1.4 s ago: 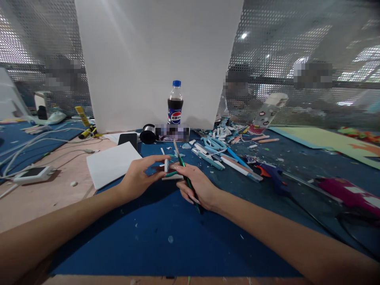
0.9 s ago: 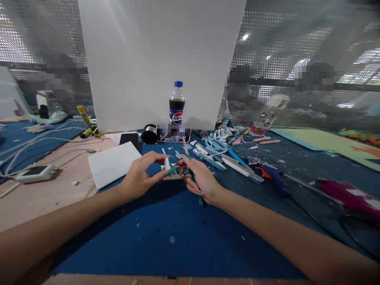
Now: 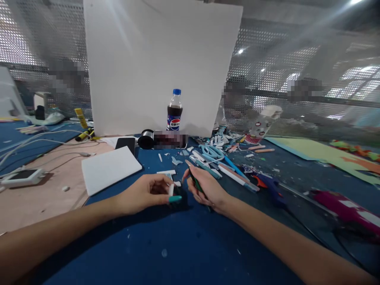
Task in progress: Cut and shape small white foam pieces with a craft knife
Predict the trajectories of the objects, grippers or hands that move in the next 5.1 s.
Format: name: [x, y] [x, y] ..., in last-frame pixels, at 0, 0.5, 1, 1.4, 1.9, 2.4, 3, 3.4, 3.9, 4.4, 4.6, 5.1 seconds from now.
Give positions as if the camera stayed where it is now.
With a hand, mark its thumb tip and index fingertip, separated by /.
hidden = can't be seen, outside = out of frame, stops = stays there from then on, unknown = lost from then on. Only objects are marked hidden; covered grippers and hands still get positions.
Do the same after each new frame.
green craft knife: [198, 186] [182, 184] [182, 186] [183, 186] [181, 187] [181, 186] stops
small white foam piece: [171, 190] [165, 180] stops
left hand: [174, 197]/[174, 188] [168, 187]/[173, 178] [168, 187]/[170, 178] [168, 186]/[170, 179] [168, 188]/[170, 182] [168, 187]/[169, 181] [167, 187]/[171, 179] stops
right hand: [188, 165]/[186, 178] [178, 181]/[182, 194] [177, 183]/[181, 196] [177, 183]/[182, 197] [176, 185]/[181, 197] [177, 185]/[181, 198] [177, 186]/[180, 200] [177, 188]/[180, 201] stops

